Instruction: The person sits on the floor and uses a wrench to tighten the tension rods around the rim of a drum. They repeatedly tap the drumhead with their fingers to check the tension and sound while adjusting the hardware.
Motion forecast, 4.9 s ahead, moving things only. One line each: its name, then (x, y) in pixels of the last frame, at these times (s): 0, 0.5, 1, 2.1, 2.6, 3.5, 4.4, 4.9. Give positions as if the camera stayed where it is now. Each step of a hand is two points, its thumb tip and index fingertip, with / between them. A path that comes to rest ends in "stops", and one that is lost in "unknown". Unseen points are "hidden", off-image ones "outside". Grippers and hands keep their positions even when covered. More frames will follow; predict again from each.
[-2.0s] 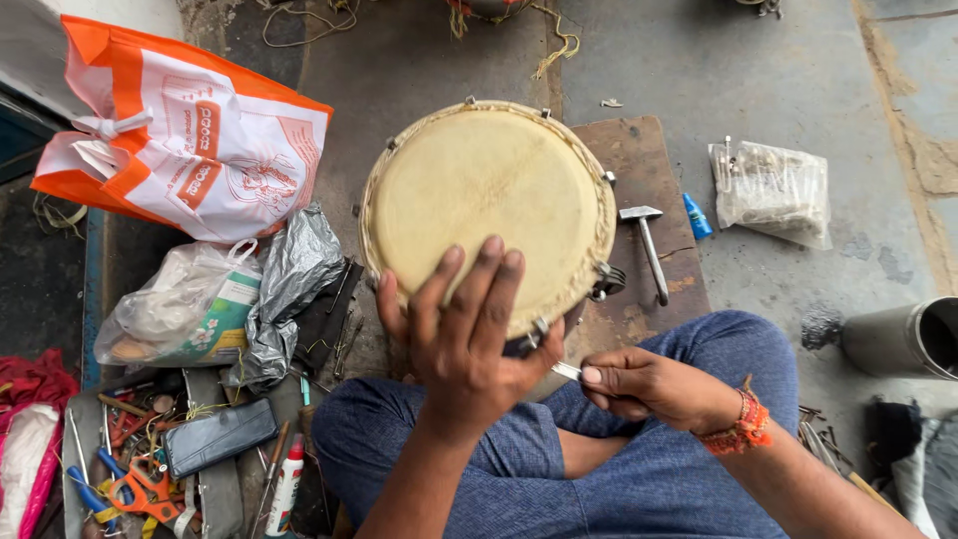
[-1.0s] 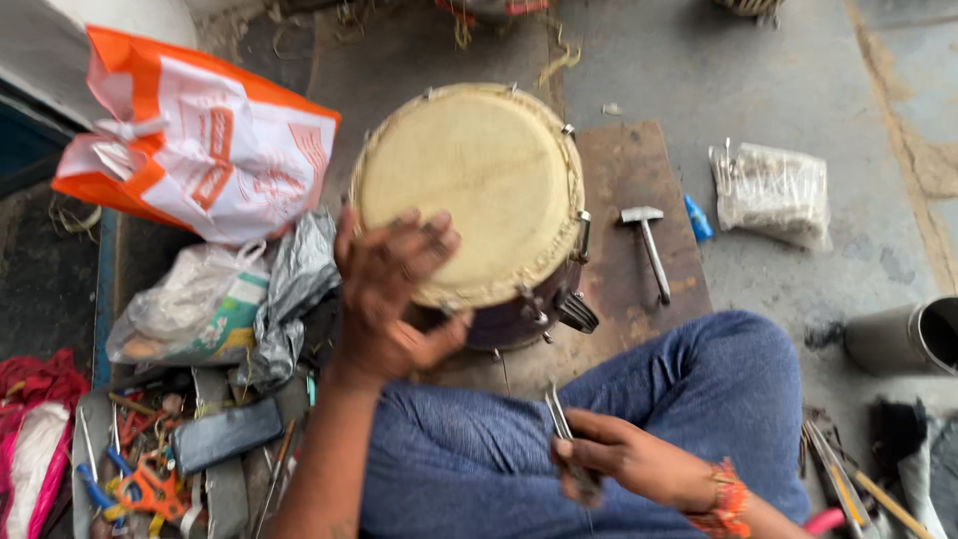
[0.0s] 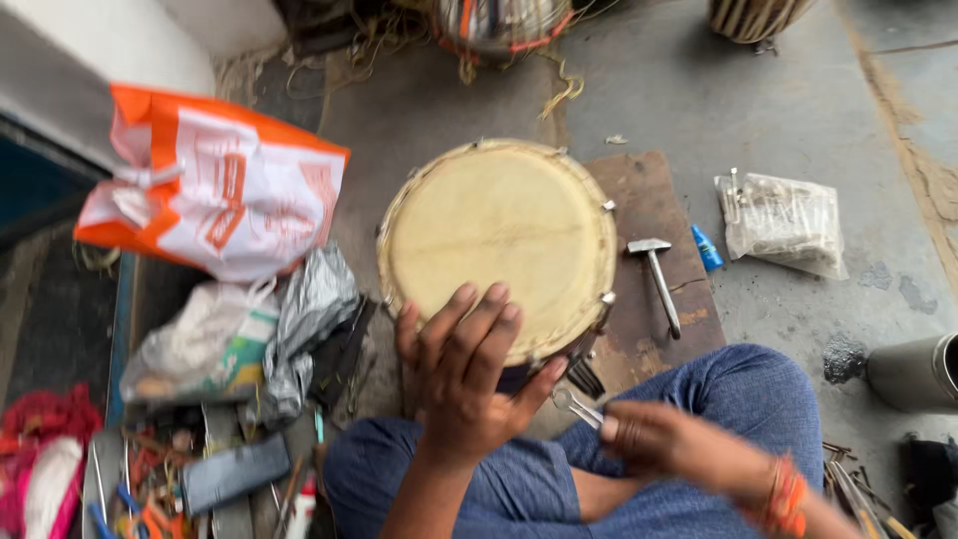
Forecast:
drum with cream drumhead: (497, 255) (493, 259) (496, 258) (497, 255) (496, 259) (503, 262) (488, 272) (488, 272)
silver open-ended wrench: (602, 425) (572, 420) hidden (596, 411) (598, 412) (602, 415) (601, 453) (617, 438)
left hand: (556, 359)/(513, 312) (555, 357)/(513, 310) (552, 358)/(512, 316) (553, 358)/(513, 319) (552, 364)/(514, 320) (558, 364)/(519, 323) (524, 391)/(462, 311) (530, 399)/(435, 263)
right hand: (595, 431)/(589, 432) (564, 419)/(554, 424) (528, 428)/(505, 413) (590, 426)/(589, 447) (527, 420)/(503, 417) (592, 431)/(591, 457) (604, 450)/(607, 471) (606, 440)/(598, 447)

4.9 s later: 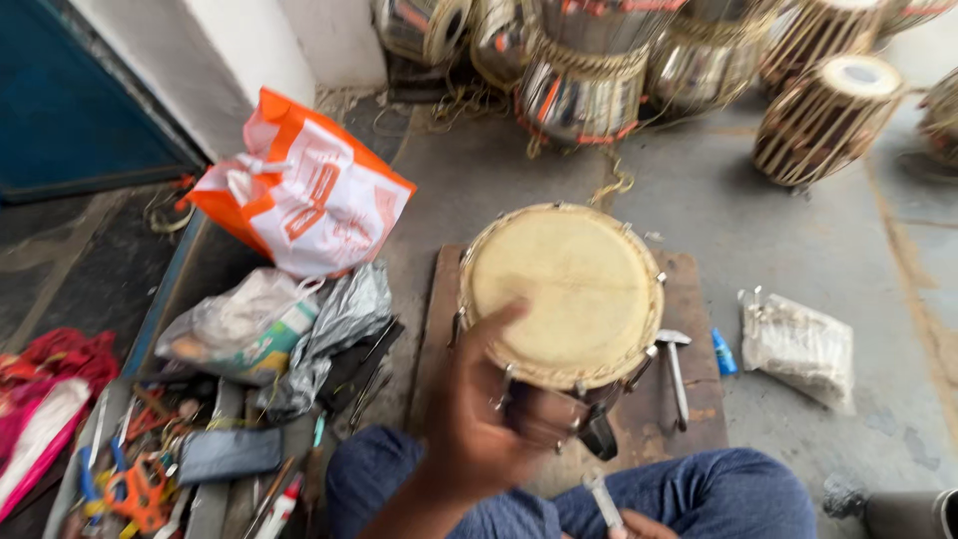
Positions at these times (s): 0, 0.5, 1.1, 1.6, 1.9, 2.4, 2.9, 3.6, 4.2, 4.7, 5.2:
drum with cream drumhead: (561, 308) (561, 308) (561, 320) (511, 323) (511, 323) (513, 313) (513, 317) (514, 317) (522, 315) (514, 320) (515, 319)
silver open-ended wrench: (612, 517) (603, 525) (591, 536) (594, 528) (596, 523) (598, 509) (601, 494) (594, 510) (589, 523) (584, 498) (584, 508)
left hand: (587, 414)/(521, 288) (556, 418)/(493, 278) (529, 427)/(495, 335) (516, 424)/(461, 355) (521, 438)/(445, 305) (587, 426)/(548, 349) (578, 408)/(548, 356) (583, 416)/(549, 364) (588, 406)/(555, 351) (574, 415)/(548, 365) (567, 412)/(541, 365)

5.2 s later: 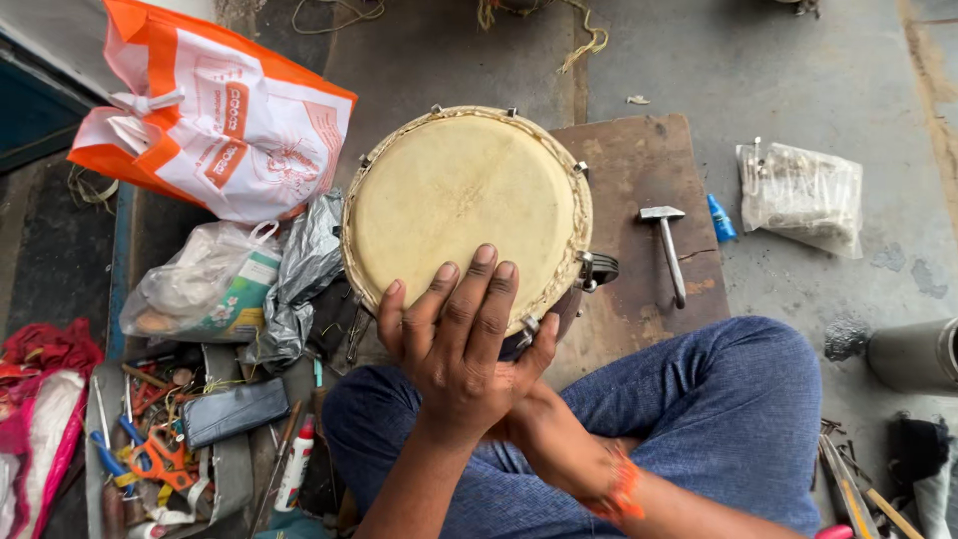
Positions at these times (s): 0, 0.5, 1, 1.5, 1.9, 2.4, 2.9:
drum with cream drumhead: (467, 229) (470, 234) (468, 234) (512, 224) (513, 223) (516, 220) (525, 221)
silver open-ended wrench: (582, 401) (582, 412) (586, 423) (550, 452) (549, 449) (549, 446) (608, 387)
left hand: (543, 321)/(506, 277) (545, 340)/(470, 256) (477, 353)/(425, 261) (583, 329)/(538, 251) (578, 338)/(542, 265) (581, 337)/(544, 269) (583, 333)/(552, 266)
right hand: (512, 401)/(488, 387) (584, 414)/(596, 440) (591, 430)/(593, 452) (544, 447)/(533, 457) (526, 392)/(501, 379) (546, 441)/(532, 436) (601, 385)/(620, 425)

